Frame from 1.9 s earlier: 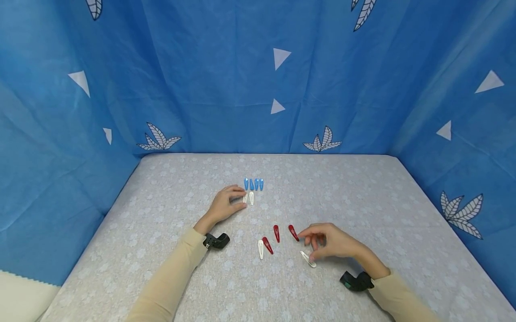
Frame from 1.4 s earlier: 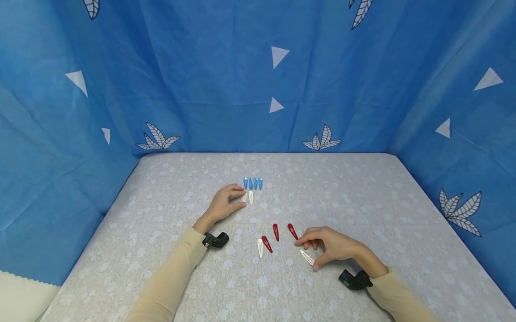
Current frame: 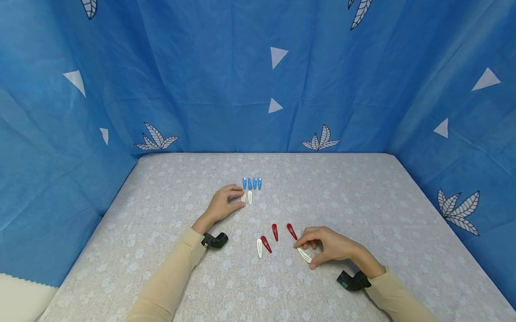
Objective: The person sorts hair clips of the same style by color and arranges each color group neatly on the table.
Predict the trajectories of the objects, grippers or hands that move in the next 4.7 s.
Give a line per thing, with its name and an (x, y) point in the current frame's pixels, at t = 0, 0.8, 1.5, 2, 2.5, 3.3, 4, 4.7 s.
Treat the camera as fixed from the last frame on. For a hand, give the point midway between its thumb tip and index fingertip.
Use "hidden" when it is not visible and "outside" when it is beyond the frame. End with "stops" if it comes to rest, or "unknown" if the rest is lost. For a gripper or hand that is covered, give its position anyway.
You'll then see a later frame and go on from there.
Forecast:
white hair clip: (304, 256) (302, 254) (279, 207) (261, 192) (256, 194) (255, 197) stops
right hand: (303, 261) (300, 258) (276, 210) (258, 194) (253, 196) (251, 199) (251, 200) (256, 201)

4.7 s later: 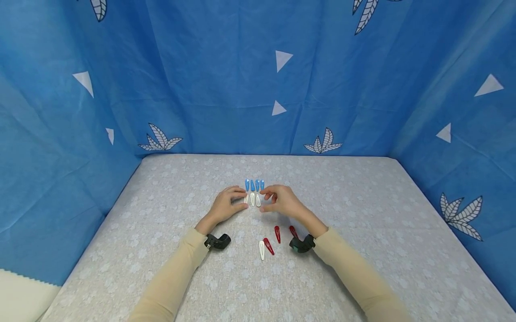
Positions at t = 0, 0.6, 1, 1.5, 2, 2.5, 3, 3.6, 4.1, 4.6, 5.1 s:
white hair clip: (262, 250) (262, 250) (262, 250) (262, 250) (262, 249) (261, 249) (260, 250) (271, 216) (269, 192) (264, 192) (262, 197)
right hand: (259, 203) (259, 233) (260, 250) (260, 254) (259, 255) (259, 255) (258, 255) (269, 220) (267, 194) (263, 195) (261, 200)

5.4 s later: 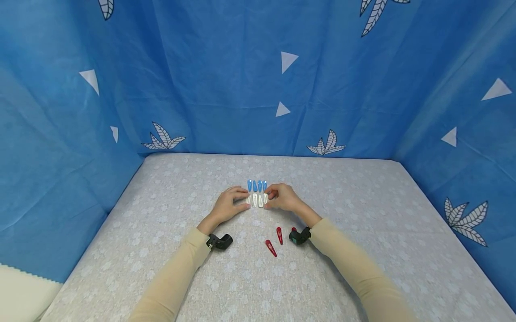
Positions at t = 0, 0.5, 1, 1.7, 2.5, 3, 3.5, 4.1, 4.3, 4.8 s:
left hand: (249, 201) (249, 201) (249, 201) (249, 196) (266, 238) (271, 249) (272, 253) stops
right hand: (263, 202) (264, 202) (274, 203) (295, 220) (296, 234) (295, 239) stops

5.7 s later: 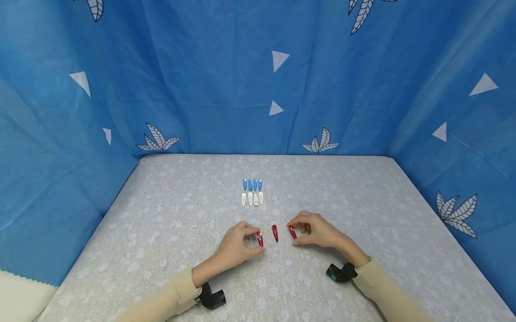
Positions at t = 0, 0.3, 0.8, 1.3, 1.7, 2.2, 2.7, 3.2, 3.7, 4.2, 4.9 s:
red hair clip: (260, 239) (244, 218) (240, 209) (241, 213) stops
red hair clip: (292, 232) (282, 221) (255, 210) (250, 212) stops
left hand: (262, 243) (246, 223) (241, 211) (242, 216) stops
right hand: (289, 237) (279, 226) (251, 213) (245, 215) (244, 217) (245, 218) (245, 218) (244, 218) (244, 218) (249, 208) (271, 226)

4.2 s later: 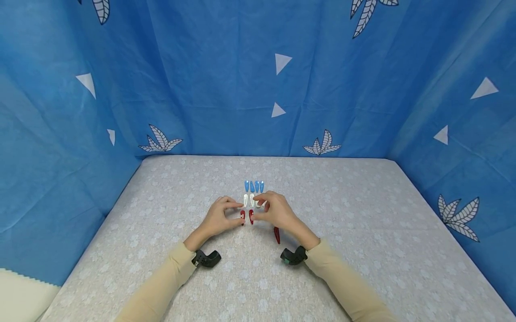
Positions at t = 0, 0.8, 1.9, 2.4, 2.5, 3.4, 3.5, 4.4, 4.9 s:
red hair clip: (277, 234) (277, 234) (277, 234) (276, 235) (276, 235) (271, 222) (267, 215) (258, 212) (258, 215)
right hand: (251, 210) (273, 227) (274, 239) (274, 239) (273, 239) (269, 226) (265, 219) (256, 215) (255, 218)

